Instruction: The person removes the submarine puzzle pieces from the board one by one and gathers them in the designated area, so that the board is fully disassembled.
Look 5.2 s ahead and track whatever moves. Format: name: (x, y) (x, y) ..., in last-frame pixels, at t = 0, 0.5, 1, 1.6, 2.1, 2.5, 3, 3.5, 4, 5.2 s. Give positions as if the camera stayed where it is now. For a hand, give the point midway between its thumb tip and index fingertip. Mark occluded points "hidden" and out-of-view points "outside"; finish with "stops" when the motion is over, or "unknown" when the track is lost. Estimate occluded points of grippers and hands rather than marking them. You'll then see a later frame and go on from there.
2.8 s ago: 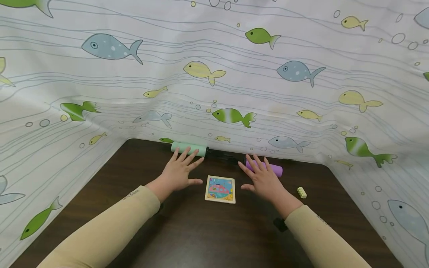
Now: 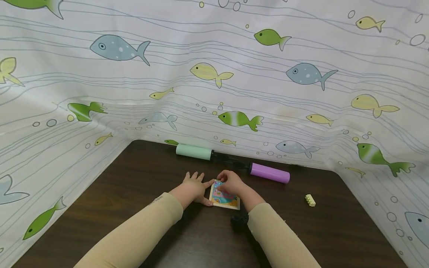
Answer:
light blue corner puzzle piece: (219, 185) (220, 183) (226, 180) (253, 190) stops
light blue edge puzzle piece: (225, 187) (225, 187) (225, 187) (225, 187) (225, 187) (225, 187) (225, 185) (226, 185) (226, 185) (245, 180)
right hand: (213, 185) (215, 182) (224, 176) (250, 188) (240, 184) (223, 185) (221, 187) (221, 187) (224, 183) (244, 178)

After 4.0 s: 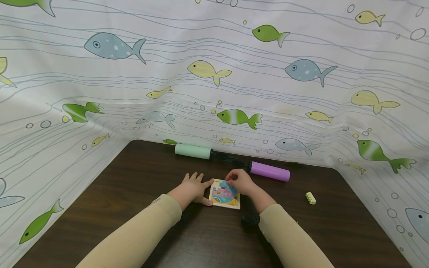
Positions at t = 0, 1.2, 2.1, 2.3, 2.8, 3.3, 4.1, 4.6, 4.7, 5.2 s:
light blue edge puzzle piece: (225, 185) (244, 179) (271, 193) stops
blue corner puzzle piece: (233, 189) (233, 189) (233, 189) (233, 189) (233, 189) (233, 189) (233, 188) (234, 187) (236, 186) (263, 188)
right hand: (223, 183) (243, 177) (270, 189) (266, 187) (238, 186) (227, 191) (227, 191) (228, 188) (230, 187) (258, 189)

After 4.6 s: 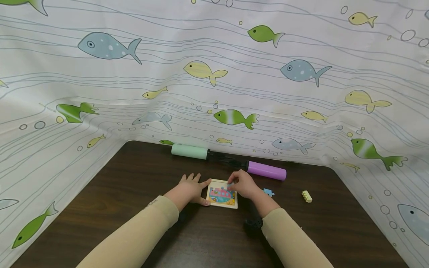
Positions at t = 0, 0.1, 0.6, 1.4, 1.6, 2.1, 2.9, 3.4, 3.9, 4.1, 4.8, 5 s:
blue corner puzzle piece: (231, 187) (233, 186) (259, 188) (286, 197) stops
pale pink and blue puzzle piece: (214, 192) (214, 192) (214, 192) (214, 192) (214, 192) (214, 192) (214, 192) (215, 192) (215, 192) (216, 192) (242, 189) (250, 198)
right hand: (225, 188) (227, 187) (255, 189) (280, 195) (271, 191) (239, 187) (213, 193) (212, 194) (212, 192) (213, 190) (240, 189) (248, 196)

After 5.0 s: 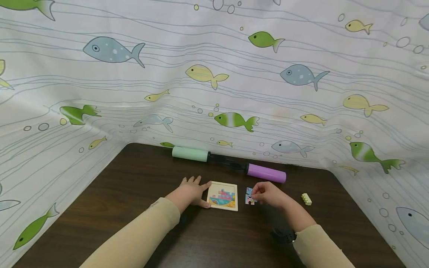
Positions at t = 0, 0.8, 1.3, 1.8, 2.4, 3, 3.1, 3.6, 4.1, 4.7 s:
pale pink and blue puzzle piece: (250, 199) (250, 208) stops
pink puzzle piece: (223, 195) (223, 195) (223, 195) (223, 194) (224, 192) (250, 198) (257, 201) (270, 211) stops
right hand: (248, 198) (229, 196) (219, 197) (219, 196) (222, 191) (250, 194) (257, 198) (271, 205) (235, 195) (226, 198)

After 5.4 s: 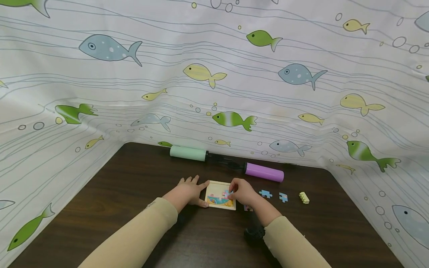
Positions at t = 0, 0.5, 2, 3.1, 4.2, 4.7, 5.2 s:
pink and blue edge puzzle piece: (228, 194) (229, 193) (291, 214) stops
right hand: (226, 195) (229, 190) (288, 207) (231, 198) (210, 201) stops

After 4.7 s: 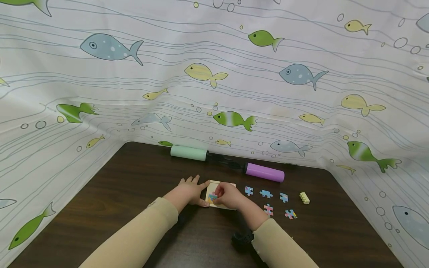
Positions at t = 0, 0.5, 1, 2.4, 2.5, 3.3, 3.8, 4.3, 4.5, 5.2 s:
orange and blue corner puzzle piece: (213, 198) (213, 197) (216, 196) (250, 223) stops
right hand: (211, 201) (211, 198) (214, 197) (239, 211) (235, 209) (221, 201) (220, 204) (220, 203) (220, 200) (223, 200)

